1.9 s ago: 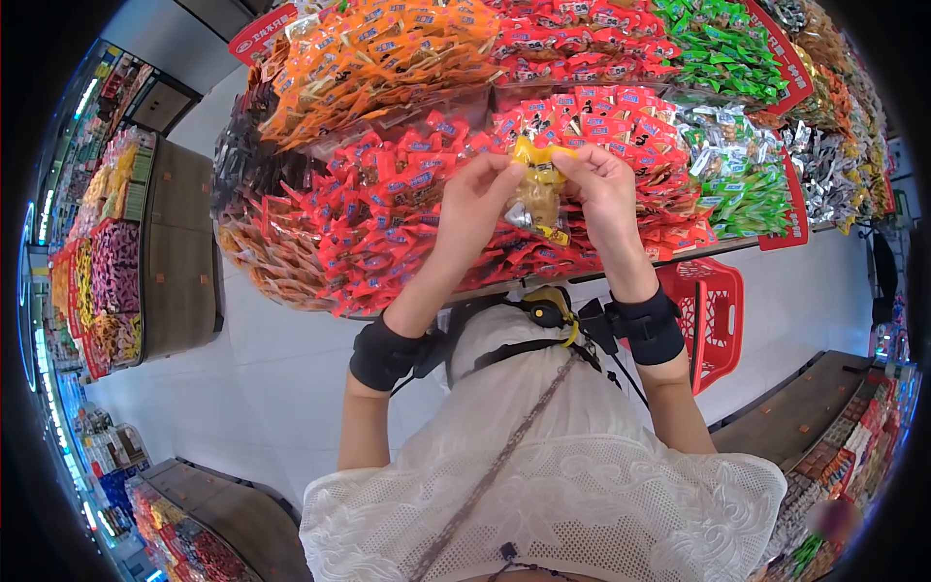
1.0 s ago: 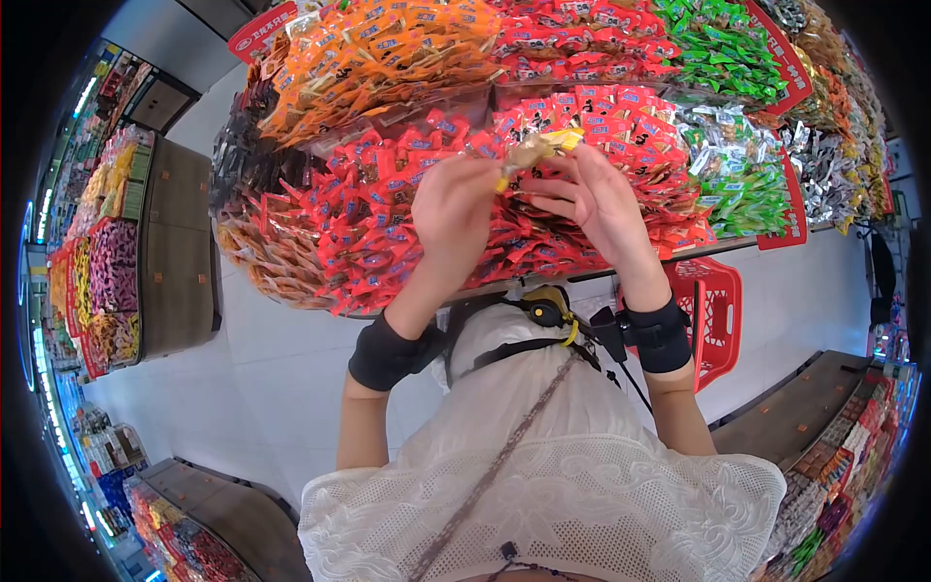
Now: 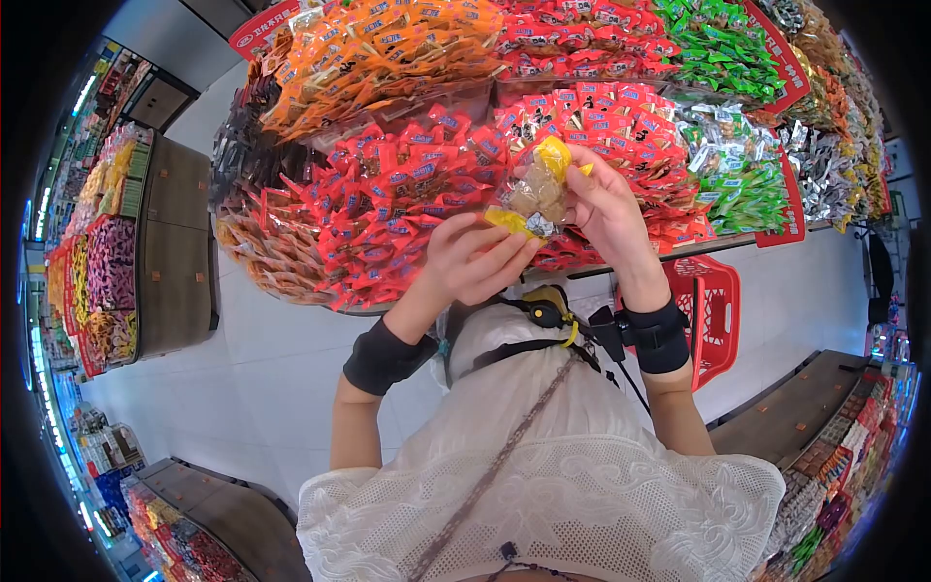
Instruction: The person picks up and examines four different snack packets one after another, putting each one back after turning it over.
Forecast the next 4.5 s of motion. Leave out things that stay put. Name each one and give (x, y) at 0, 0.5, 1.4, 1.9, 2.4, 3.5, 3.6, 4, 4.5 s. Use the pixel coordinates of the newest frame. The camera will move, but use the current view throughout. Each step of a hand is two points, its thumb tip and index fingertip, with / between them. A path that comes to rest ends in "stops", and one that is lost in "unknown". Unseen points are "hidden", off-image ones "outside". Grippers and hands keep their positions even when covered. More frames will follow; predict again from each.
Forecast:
yellow and clear snack packet: (534, 191) (538, 197) (535, 187) (539, 176) (572, 168) outside outside outside outside
left hand: (521, 248)/(532, 251) (505, 227)/(519, 213) (497, 178)/(496, 168) (502, 183)/(499, 168) (531, 171)/(532, 157) (555, 162)/(547, 136) stops
right hand: (574, 164)/(545, 148) (565, 177)/(553, 141) (556, 187)/(548, 170) (560, 180)/(555, 159) (594, 169)/(592, 153) outside outside outside outside

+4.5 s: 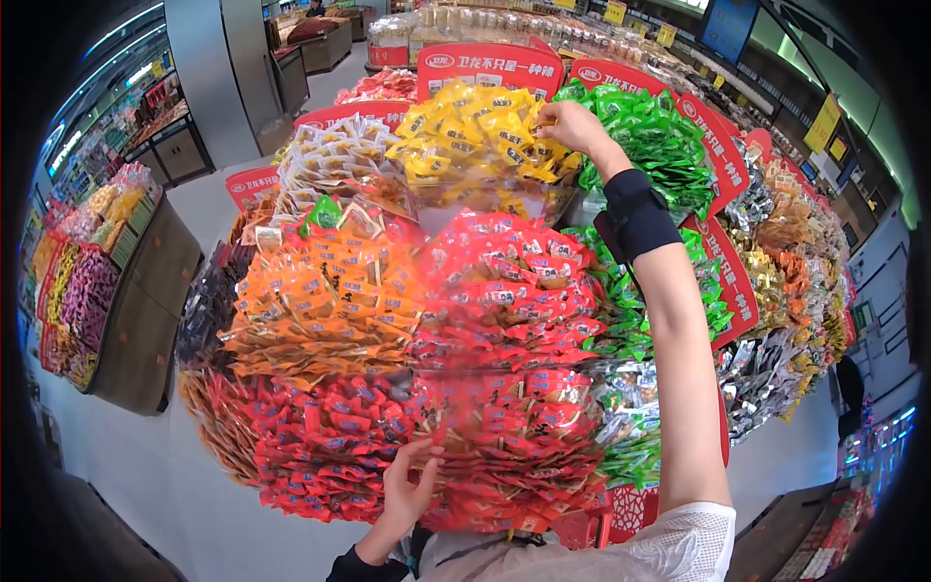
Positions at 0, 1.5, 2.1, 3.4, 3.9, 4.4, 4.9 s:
yellow and clear snack packet: (532, 122) (524, 161) (552, 153) hidden hidden hidden hidden
red and clear snack packet: hidden hidden hidden hidden (539, 215) (545, 204) (552, 312)
right hand: (541, 135)/(545, 121) (530, 171)/(532, 164) (558, 158)/(561, 153) (539, 220)/(533, 216) (544, 207)/(542, 215) (570, 190)/(568, 187) (605, 276)/(592, 282)

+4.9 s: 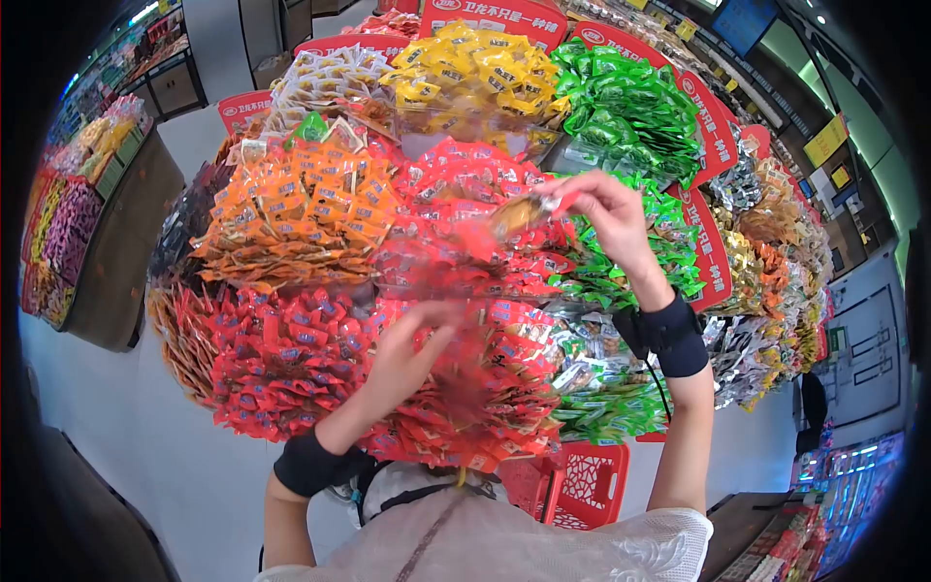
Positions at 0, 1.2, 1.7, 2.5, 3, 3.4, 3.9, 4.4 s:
red and clear snack packet: (516, 218) (523, 324) (573, 195) (530, 221) (526, 216) (521, 220) (544, 241) hidden
left hand: (442, 329)/(450, 309) (497, 341)/(497, 315) (534, 255)/(538, 227) (538, 259)/(540, 243) (503, 242)/(519, 232) (507, 243)/(518, 236) (517, 271)/(529, 257) (502, 383)/(516, 369)
right hand: (573, 191)/(560, 194) (532, 333)/(525, 300) (580, 202)/(586, 183) (546, 227)/(539, 216) (538, 223)/(533, 219) (534, 227)/(526, 225) (559, 240)/(563, 226) (658, 254)/(662, 245)

